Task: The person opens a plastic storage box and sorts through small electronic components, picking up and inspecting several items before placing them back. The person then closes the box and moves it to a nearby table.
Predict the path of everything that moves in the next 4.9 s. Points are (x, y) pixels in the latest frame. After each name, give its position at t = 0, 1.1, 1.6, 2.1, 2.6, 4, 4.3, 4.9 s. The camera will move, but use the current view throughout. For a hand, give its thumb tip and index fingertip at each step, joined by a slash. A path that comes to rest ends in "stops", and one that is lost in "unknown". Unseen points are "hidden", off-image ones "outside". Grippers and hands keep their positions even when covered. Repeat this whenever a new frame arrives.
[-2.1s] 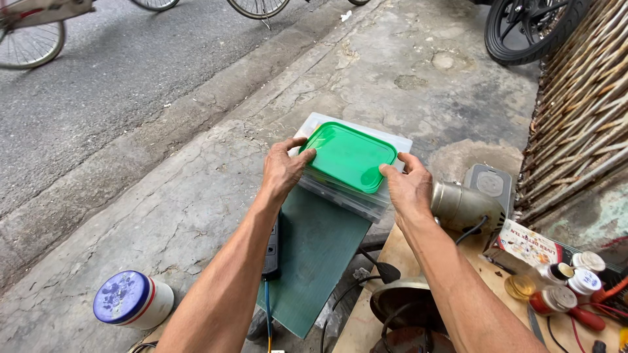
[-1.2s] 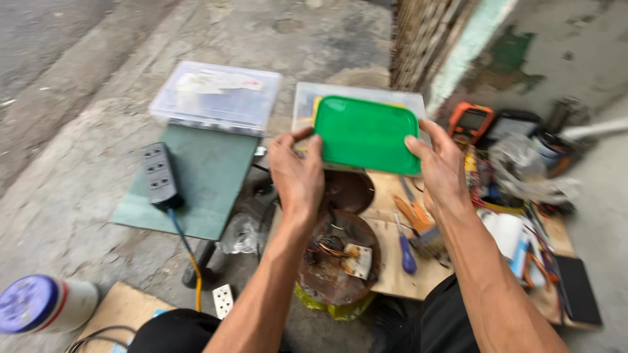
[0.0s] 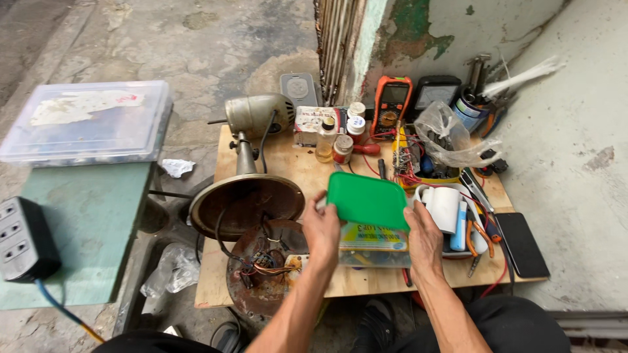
green-lidded container: (368, 201) (334, 183) stops
clear plastic box with yellow label: (375, 238) (372, 241) (376, 240) (364, 248) (365, 246) (370, 252) (372, 256) (368, 251)
left hand: (331, 208)/(323, 193) (335, 269)/(325, 263) (356, 215)/(342, 208) (333, 255)/(324, 250) (342, 261)/(328, 254) (320, 230)/(315, 237) (325, 230)/(324, 242) (316, 242)/(317, 249)
right hand: (407, 211)/(415, 202) (388, 262)/(387, 269) (387, 264)/(392, 271) (397, 243)/(396, 239) (401, 236)/(400, 241) (381, 219)/(382, 211) (381, 219)/(375, 215) (389, 215)/(383, 202)

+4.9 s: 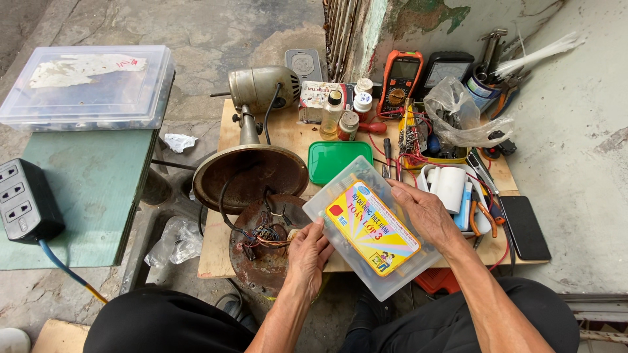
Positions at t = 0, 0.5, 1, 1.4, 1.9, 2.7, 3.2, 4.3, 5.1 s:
clear plastic box with yellow label: (372, 227) (373, 224) (366, 217) (370, 217) (361, 221) (316, 201) (121, 133) (100, 107) (90, 105)
clear compartment box with torn white label: (86, 85) (86, 85) (86, 85) (86, 85) (86, 85) (86, 85) (86, 85) (290, 79) (387, 213)
left hand: (320, 218)/(320, 225) (324, 221)/(325, 225) (325, 221)/(322, 232) (318, 221)/(322, 224) (351, 190)/(332, 179) (249, 187)/(245, 191) (11, 147)/(36, 158) (57, 124)/(58, 128) (379, 231)/(332, 210)
right hand: (395, 192)/(388, 181) (393, 183)/(389, 180) (371, 178)/(376, 193) (387, 160)/(384, 188) (379, 200)/(376, 193) (336, 172)/(338, 161) (187, 85)/(192, 95) (339, 100)/(347, 86) (427, 242)/(424, 228)

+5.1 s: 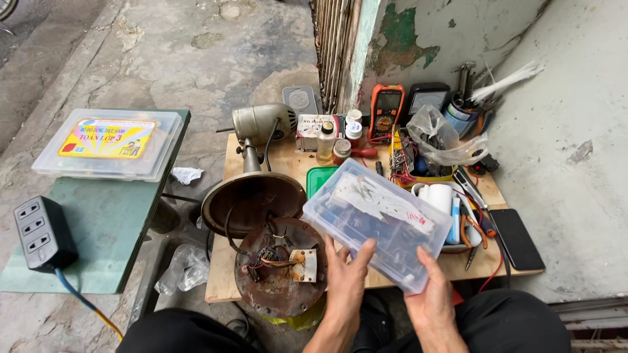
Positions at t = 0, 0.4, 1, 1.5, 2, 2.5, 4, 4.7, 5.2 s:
clear compartment box with torn white label: (378, 224) (374, 240) (364, 233) (366, 233) (372, 232) (370, 230) (368, 234) stops
white rectangular module marked NET: hidden hidden hidden hidden hidden hidden (407, 235) (420, 225) (396, 216)
left hand: (371, 240)/(330, 225) (355, 218)/(339, 196) (357, 211)/(358, 193) (337, 269)/(310, 248) (356, 280)/(322, 239) (318, 185)/(315, 177) (319, 215)/(320, 188) stops
right hand: (418, 250)/(416, 239) (422, 250)/(414, 243) (391, 251)/(386, 254) (387, 257)/(386, 264) (396, 250)/(400, 263) (372, 227)/(367, 218) (412, 250)/(420, 243) (428, 236)/(432, 232) (412, 259)/(412, 257)

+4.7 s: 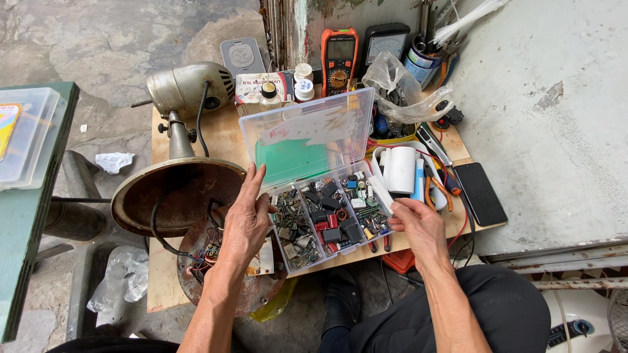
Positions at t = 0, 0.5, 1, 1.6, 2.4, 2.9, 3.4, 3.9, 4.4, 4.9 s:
clear compartment box with torn white label: (328, 216) (323, 218) (317, 220) (320, 222) (303, 209) stops
white rectangular module marked NET: (382, 195) (358, 188) stops
small cylindrical metal component: hidden hidden hidden hidden (357, 216) (317, 223) (287, 214) (279, 217) stops
left hand: (263, 198)/(265, 166) (266, 198)/(265, 166) (273, 200)/(266, 167) (274, 203)/(267, 170) (287, 206)/(281, 175) (309, 228)/(323, 217) (275, 220)/(290, 203) (268, 224)/(282, 205) (271, 223)/(285, 203) (273, 225)/(286, 203)
right hand: (391, 206)/(396, 200) (376, 230)/(376, 227) (373, 224)/(371, 222) (375, 222)/(375, 224) (362, 223)/(358, 208) (322, 230)/(324, 200) (308, 218)/(300, 207) (290, 224)/(288, 217) (292, 222)/(289, 212) (288, 224)/(284, 215)

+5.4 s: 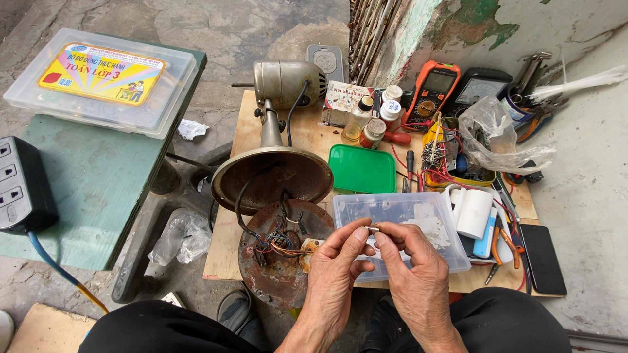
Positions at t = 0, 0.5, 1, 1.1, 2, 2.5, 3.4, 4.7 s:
clear compartment box with torn white label: (400, 231) (400, 231) (400, 231) (400, 231) (400, 231) (410, 237) (429, 232) (431, 236)
left hand: (365, 233)/(370, 221) (365, 234)/(369, 221) (369, 237)/(372, 223) (370, 238)/(372, 225) (305, 216)/(308, 218) (343, 256)/(344, 262) (334, 251)/(349, 229) (338, 253)/(340, 242)
right hand: (381, 238)/(377, 228) (378, 238)/(375, 228) (380, 238)/(377, 228) (380, 236)/(377, 227) (429, 245)/(420, 245) (433, 273)/(433, 271) (464, 179)/(445, 146) (472, 189)/(456, 150)

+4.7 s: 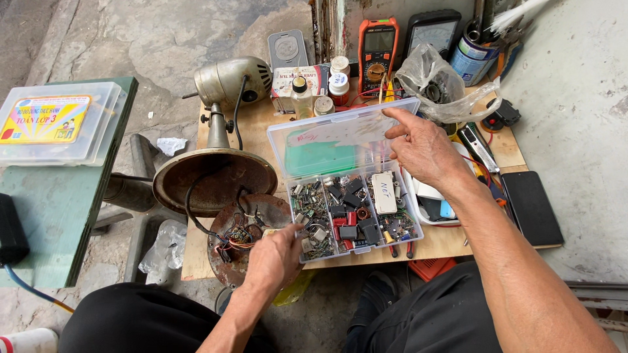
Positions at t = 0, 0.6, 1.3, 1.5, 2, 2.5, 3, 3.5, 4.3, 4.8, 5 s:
left hand: (295, 238)/(299, 227) (305, 220)/(304, 217) (301, 222)/(310, 221) (302, 222)/(313, 221) (303, 224)/(313, 222) (286, 230)/(294, 225) (299, 250)/(305, 236) (311, 235)/(326, 226) (384, 250)/(383, 236) (371, 228)/(377, 219) (374, 218)/(371, 203)
right hand: (400, 150)/(382, 113) (398, 146)/(378, 117) (392, 148)/(373, 119) (393, 148)/(375, 120) (391, 148)/(376, 119) (391, 148)/(376, 120) (393, 151)/(377, 120) (398, 150)/(382, 118) (410, 152)/(395, 121) (413, 151)/(393, 126) (411, 152)/(392, 126)

